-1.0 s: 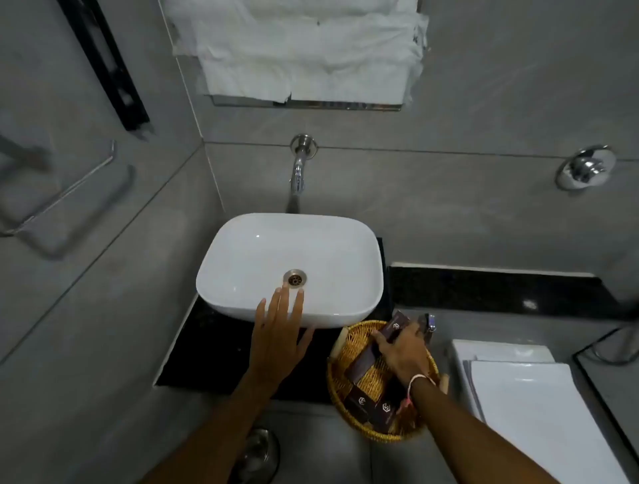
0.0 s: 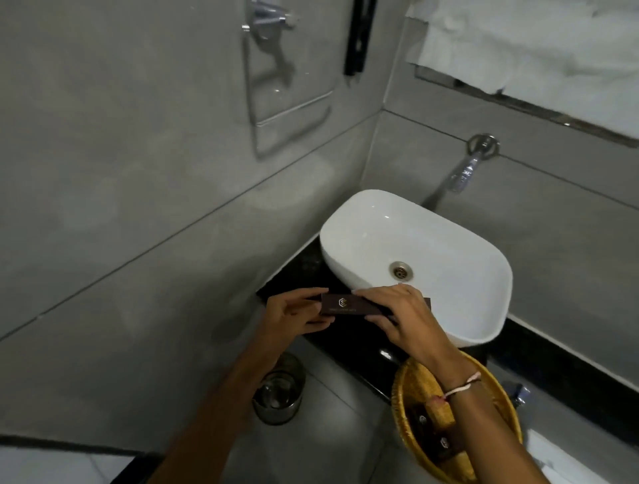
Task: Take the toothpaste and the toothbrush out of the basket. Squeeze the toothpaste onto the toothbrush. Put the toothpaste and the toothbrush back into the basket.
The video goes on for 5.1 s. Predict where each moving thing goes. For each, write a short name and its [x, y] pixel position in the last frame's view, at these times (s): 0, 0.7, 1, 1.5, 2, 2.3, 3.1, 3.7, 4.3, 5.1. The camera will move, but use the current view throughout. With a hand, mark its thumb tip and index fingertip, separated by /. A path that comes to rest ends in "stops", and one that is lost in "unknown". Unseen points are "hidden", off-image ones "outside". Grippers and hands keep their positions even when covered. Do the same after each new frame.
long dark brown toothbrush box: [371, 305] [305, 322] [311, 322] [305, 335] [299, 383] [302, 393] [310, 387] [275, 385] stops
white toothbrush: hidden [240, 368] [242, 378] [248, 376] [241, 402] [248, 410] [233, 405] [249, 412] [283, 350] [416, 386]
small toothpaste tube: hidden hidden [257, 374] [254, 382] [254, 405] [254, 416] [230, 416] [250, 420] [256, 357] [382, 379]
left hand: [317, 305]/[326, 290] [238, 335]/[259, 339] [244, 354]/[261, 358] [250, 368]/[253, 365] [247, 408]/[251, 399] [256, 421]/[259, 413] [219, 422]/[218, 437] [239, 428]/[238, 439] [256, 364]/[244, 373] outside
right hand: [366, 318]/[356, 290] [269, 336]/[260, 327] [274, 345]/[263, 334] [268, 346]/[255, 338] [266, 380]/[259, 367] [267, 390]/[262, 374] [293, 382]/[299, 378] [267, 394]/[266, 384] [309, 348]/[310, 341] unknown

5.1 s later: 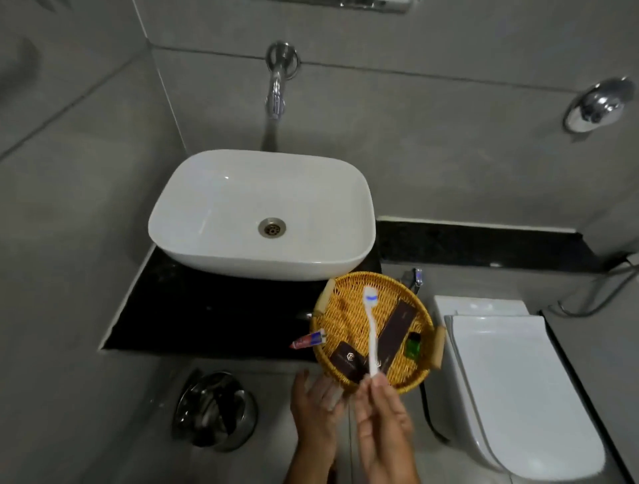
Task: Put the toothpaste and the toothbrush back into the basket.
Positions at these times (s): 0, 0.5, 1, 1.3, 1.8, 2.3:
white toothbrush: [325, 336] [405, 305] [378, 305] [380, 302] [377, 308] [378, 309]
small toothpaste tube: [309, 340] [282, 341] [279, 322] [336, 287] [364, 298] [367, 293]
left hand: [363, 446]/[370, 456] [288, 335]/[300, 352] [283, 310]/[278, 326] [347, 286]/[342, 294] [367, 303]/[361, 297] [375, 292]/[370, 296]

